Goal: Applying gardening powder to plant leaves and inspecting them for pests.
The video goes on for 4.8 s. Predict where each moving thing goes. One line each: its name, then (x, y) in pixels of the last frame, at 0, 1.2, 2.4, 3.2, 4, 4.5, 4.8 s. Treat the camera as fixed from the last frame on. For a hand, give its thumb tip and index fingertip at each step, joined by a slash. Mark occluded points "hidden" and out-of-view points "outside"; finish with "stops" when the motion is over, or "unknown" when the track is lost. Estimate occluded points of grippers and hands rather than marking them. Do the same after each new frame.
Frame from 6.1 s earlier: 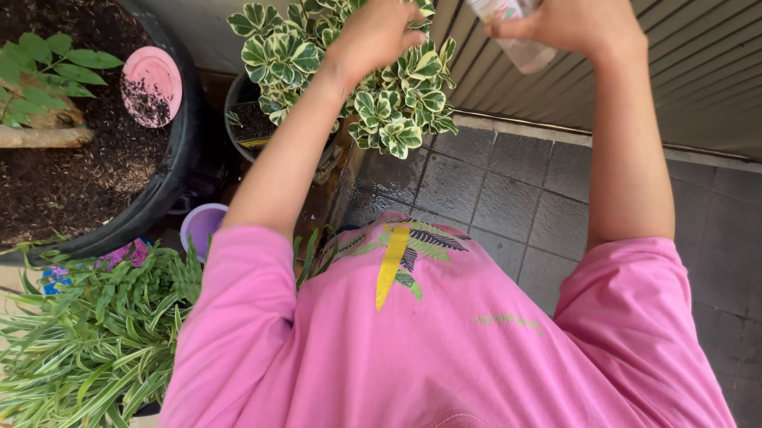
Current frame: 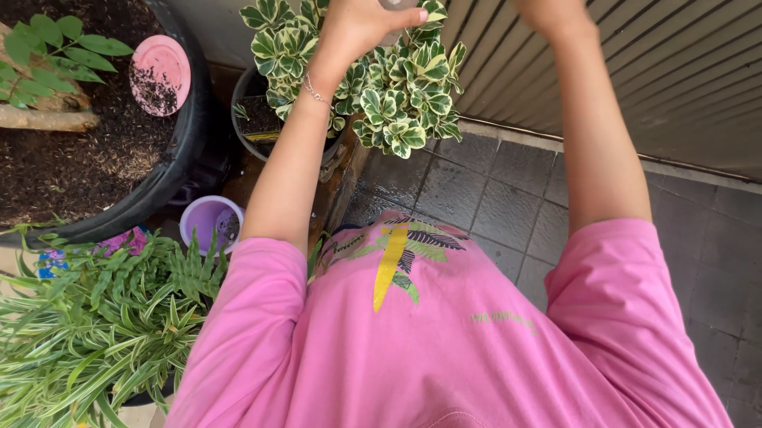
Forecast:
clear plastic powder jar with label: (395, 12) (506, 50) (486, 45) (491, 57) (428, 48) stops
left hand: (425, 16)/(397, 4) (409, 90)/(409, 59) (432, 56)/(432, 56) (350, 73)/(350, 57) (393, 65)/(396, 65) (402, 71)/(400, 64) (407, 64)/(402, 68)
right hand: (500, 24)/(500, 6) (484, 74)/(519, 47) (470, 74)/(506, 45) (479, 85)/(511, 55) (436, 72)/(446, 32) stops

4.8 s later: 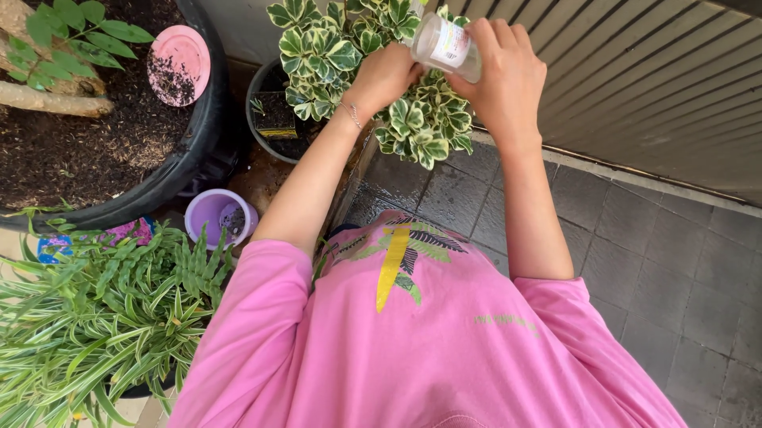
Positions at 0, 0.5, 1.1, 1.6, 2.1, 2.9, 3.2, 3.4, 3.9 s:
clear plastic powder jar with label: (449, 48) (478, 38) (483, 22) (531, 39) (511, 65) (495, 53) (494, 59) (493, 61) (510, 53)
left hand: (422, 65)/(416, 68) (403, 49)/(408, 53) (418, 42)/(418, 47) (462, 54)/(441, 49) (440, 81)/(449, 72) (453, 72)/(435, 71) (454, 73)/(434, 62) (455, 72)/(434, 55) (451, 75)/(459, 64)
right hand: (455, 76)/(472, 35) (482, 68)/(504, 29) (489, 54)/(512, 6) (509, 67)/(551, 34) (495, 93)/(531, 64) (495, 82)/(520, 50) (499, 88)/(519, 48) (501, 88)/(518, 46) (494, 83)/(530, 49)

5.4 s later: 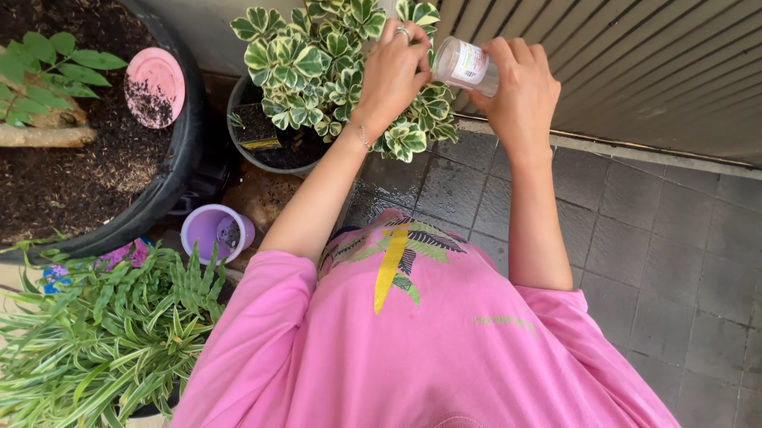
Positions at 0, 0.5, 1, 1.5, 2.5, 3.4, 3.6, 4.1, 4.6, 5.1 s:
clear plastic powder jar with label: (467, 67) (476, 54) (470, 46) (467, 43) (494, 55) (442, 76) (435, 70) (435, 61) (442, 60) (458, 65)
left hand: (427, 75)/(421, 72) (433, 60)/(431, 55) (440, 63)/(430, 57) (432, 58)/(424, 52) (431, 67)/(435, 42) (378, 87)/(386, 84) (391, 94)/(394, 80) (406, 81)/(402, 64) (408, 75)/(402, 68) (407, 70)/(404, 65)
right hand: (474, 89)/(487, 52) (478, 86)/(498, 50) (480, 72)/(495, 39) (480, 71)/(491, 32) (487, 85)/(515, 53) (450, 102)/(462, 61) (450, 97)/(454, 56) (452, 90)/(453, 43) (445, 89)/(461, 47) (452, 91)/(477, 55)

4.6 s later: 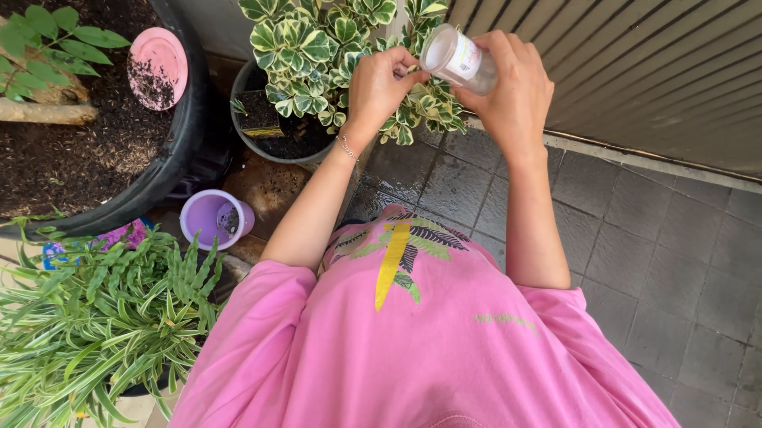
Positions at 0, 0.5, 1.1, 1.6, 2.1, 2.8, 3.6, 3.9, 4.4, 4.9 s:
clear plastic powder jar with label: (460, 59) (476, 66) (482, 72) (475, 67) (472, 62) (497, 61) (496, 68) (490, 72) (441, 58) (397, 29)
left hand: (423, 74)/(418, 66) (423, 69)/(420, 64) (424, 110)/(427, 86) (429, 89)/(427, 77) (430, 82)/(436, 71) (442, 75)/(450, 32) (291, 54)/(267, 26) (294, 40)/(274, 30) (328, 58)/(330, 61) (352, 47)/(353, 48)
right hand: (461, 89)/(480, 48) (467, 92)/(495, 56) (479, 100)/(502, 62) (487, 93)/(498, 54) (477, 90)/(495, 48) (492, 92)/(518, 54) (488, 96)/(518, 66) (482, 102)/(510, 69) (443, 86)/(462, 45) (410, 56)/(411, 10)

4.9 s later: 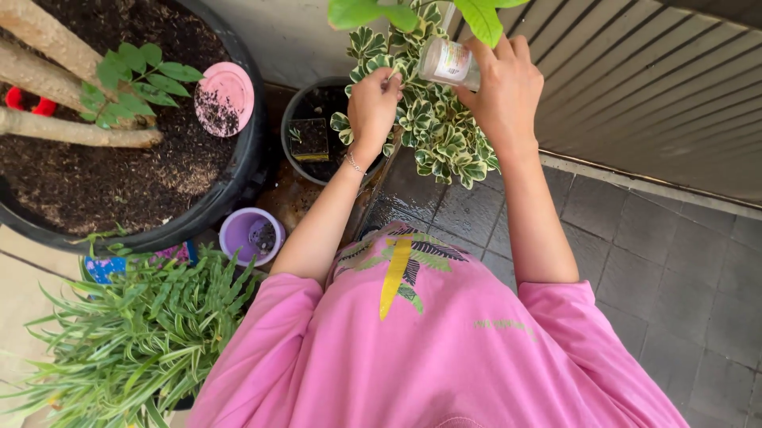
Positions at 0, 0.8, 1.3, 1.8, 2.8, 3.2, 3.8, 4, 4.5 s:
clear plastic powder jar with label: (451, 63) (471, 53) (491, 52) (489, 60) (431, 66) (427, 63) (469, 68) stops
left hand: (399, 75)/(398, 76) (400, 54)/(398, 59) (368, 41)/(352, 21) (357, 79)/(354, 45) (401, 114)/(381, 46) (404, 114)/(385, 51) (371, 74)/(371, 51) (354, 80)/(353, 46) (349, 76)/(341, 60)
right hand: (461, 88)/(469, 47) (475, 80)/(491, 47) (483, 80)/(510, 48) (484, 89)/(508, 60) (446, 89)/(449, 51) (438, 89)/(445, 47) (464, 95)/(488, 60) (468, 98)/(491, 61) (465, 100)/(492, 67)

